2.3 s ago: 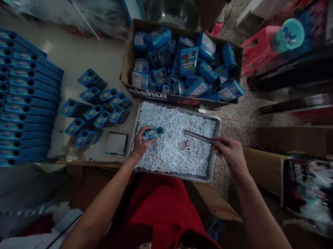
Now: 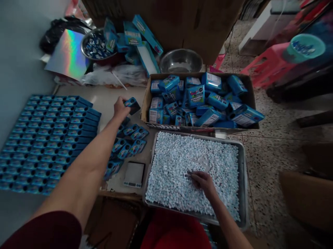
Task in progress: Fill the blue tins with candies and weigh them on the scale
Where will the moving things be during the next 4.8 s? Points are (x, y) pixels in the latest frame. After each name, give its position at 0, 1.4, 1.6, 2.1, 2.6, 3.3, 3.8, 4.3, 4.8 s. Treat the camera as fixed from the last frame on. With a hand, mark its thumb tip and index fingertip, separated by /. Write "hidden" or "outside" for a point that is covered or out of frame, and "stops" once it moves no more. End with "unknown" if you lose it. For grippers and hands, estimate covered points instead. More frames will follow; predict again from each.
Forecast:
long metal scoop: (191, 176) (198, 170) (190, 168) (241, 177) (222, 175) (187, 173) (225, 166) (201, 168) (201, 168)
blue candy tin: hidden (176, 160) (176, 158) (174, 164) (156, 166) (166, 168) (170, 154) (182, 171) (170, 161)
left hand: (133, 108)/(126, 102) (171, 163)/(175, 158) (172, 164)/(174, 158) (169, 174)/(180, 165) (157, 169)/(155, 162) (165, 171)/(165, 167) (172, 161)/(170, 153) (185, 178)/(183, 167) (177, 168)/(171, 158)
right hand: (192, 174)/(191, 175) (212, 173)/(210, 171) (194, 169)/(192, 170) (253, 182)/(253, 180) unknown

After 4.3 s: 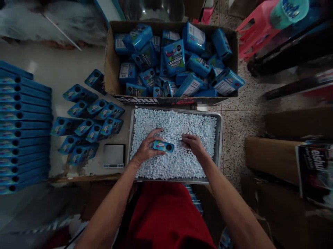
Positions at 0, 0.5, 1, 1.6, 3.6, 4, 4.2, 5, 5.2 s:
long metal scoop: (182, 142) (181, 140) (171, 144) (174, 145) (209, 167) (202, 167) (185, 157) (182, 153) (187, 154)
blue candy tin: (163, 147) (149, 139) (150, 142) (138, 144) (84, 156) stops
blue candy tin: (189, 86) (189, 86) (189, 86) (189, 86) (189, 86) (189, 86) (189, 86) (189, 86) (160, 72)
left hand: (166, 152)/(164, 143) (156, 144)/(150, 135) (154, 146)/(149, 138) (142, 149)/(135, 139) unknown
right hand: (181, 138)/(182, 138) (195, 140)/(194, 139) (182, 144)/(180, 144) (178, 146)/(178, 145) (221, 175)/(222, 171) (207, 170)/(207, 169) (187, 158)/(186, 158) (195, 155)/(192, 154) (200, 157)/(197, 156)

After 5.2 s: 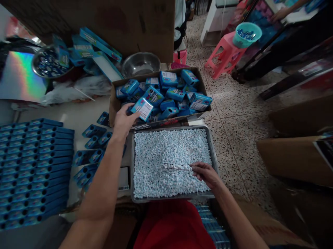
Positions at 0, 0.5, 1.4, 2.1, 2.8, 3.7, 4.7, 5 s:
long metal scoop: (180, 167) (168, 170) (161, 169) (191, 168) (165, 159) (207, 164) (152, 164) (148, 167)
blue candy tin: (142, 109) (141, 166) (145, 168) (158, 158) (142, 162) (135, 170) (138, 170) (138, 171)
left hand: (141, 114)/(135, 107) (143, 162)/(142, 159) (144, 170)/(148, 163) (161, 159)/(156, 154) (147, 163)/(142, 157) (141, 172)/(136, 165) stops
right hand: (191, 167)/(190, 167) (183, 172)/(182, 170) (170, 168)/(171, 168) (192, 168)/(194, 168) (176, 158)/(178, 157) (213, 165)/(218, 163) (160, 161)/(163, 158) (154, 164)/(156, 163)

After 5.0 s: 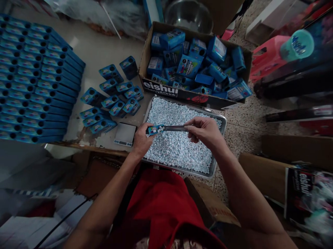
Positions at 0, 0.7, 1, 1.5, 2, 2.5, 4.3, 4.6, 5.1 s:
long metal scoop: (174, 128) (193, 130) (186, 132) (171, 131) (190, 143) (183, 138) (116, 95) (136, 120) (213, 152)
blue candy tin: (103, 126) (103, 126) (103, 126) (103, 126) (103, 126) (103, 126) hidden (103, 97) (103, 97)
blue candy tin: (155, 130) (153, 131) (153, 130) (149, 134) (143, 137) (156, 135) (116, 104) stops
blue candy tin: (155, 65) (155, 65) (155, 65) (155, 65) (155, 65) (155, 65) (155, 65) (155, 65) (145, 78)
blue candy tin: (89, 113) (89, 113) (89, 113) (89, 113) (89, 113) (89, 113) hidden (95, 84) (95, 84)
blue candy tin: (94, 120) (94, 120) (94, 120) (94, 120) (94, 120) (94, 120) hidden (99, 91) (99, 91)
left hand: (155, 134)/(153, 127) (156, 136)/(151, 128) (154, 136)/(150, 128) (152, 138)/(148, 131) (146, 142)/(141, 134) (155, 140)/(153, 132) unknown
right hand: (183, 127)/(183, 128) (198, 132)/(199, 132) (198, 135)/(198, 136) (182, 130)/(181, 131) (196, 145)/(198, 145) (196, 140)/(196, 140) (125, 101)/(128, 104) (150, 120)/(152, 124) (224, 160)/(222, 160)

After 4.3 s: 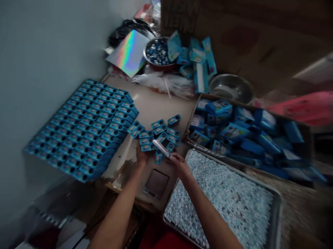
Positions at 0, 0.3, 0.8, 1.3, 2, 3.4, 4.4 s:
long metal scoop: (162, 149) (179, 182) (269, 246) (227, 205) (227, 202) (230, 204) (242, 231)
blue candy tin: (197, 122) (197, 122) (191, 137) (181, 158) (195, 185) (207, 187) (200, 190)
right hand: (170, 158)/(170, 158) (195, 188)/(194, 191) outside (230, 206)/(228, 208) (250, 214)/(244, 210) (246, 219)/(242, 216) (251, 240)/(248, 241)

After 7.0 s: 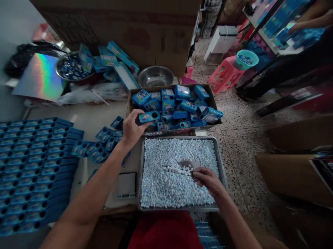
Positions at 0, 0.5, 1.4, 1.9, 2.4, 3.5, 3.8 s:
long metal scoop: (180, 172) (176, 164) (203, 192) (173, 173) (169, 170) (167, 167) (167, 171)
blue candy tin: (149, 117) (154, 164) (143, 180) (145, 178) (152, 172) (141, 181) (147, 177)
left hand: (151, 123)/(144, 116) (154, 169)/(153, 161) (146, 185)/(140, 177) (145, 182)/(141, 175) (152, 176)/(150, 169) (142, 186)/(139, 177) (148, 181)/(146, 172)
right hand: (193, 172)/(192, 173) (189, 164)/(190, 163) (206, 195)/(208, 195) (182, 174)/(184, 173) (179, 169)/(181, 169) (177, 166)/(179, 166) (178, 167)/(181, 166)

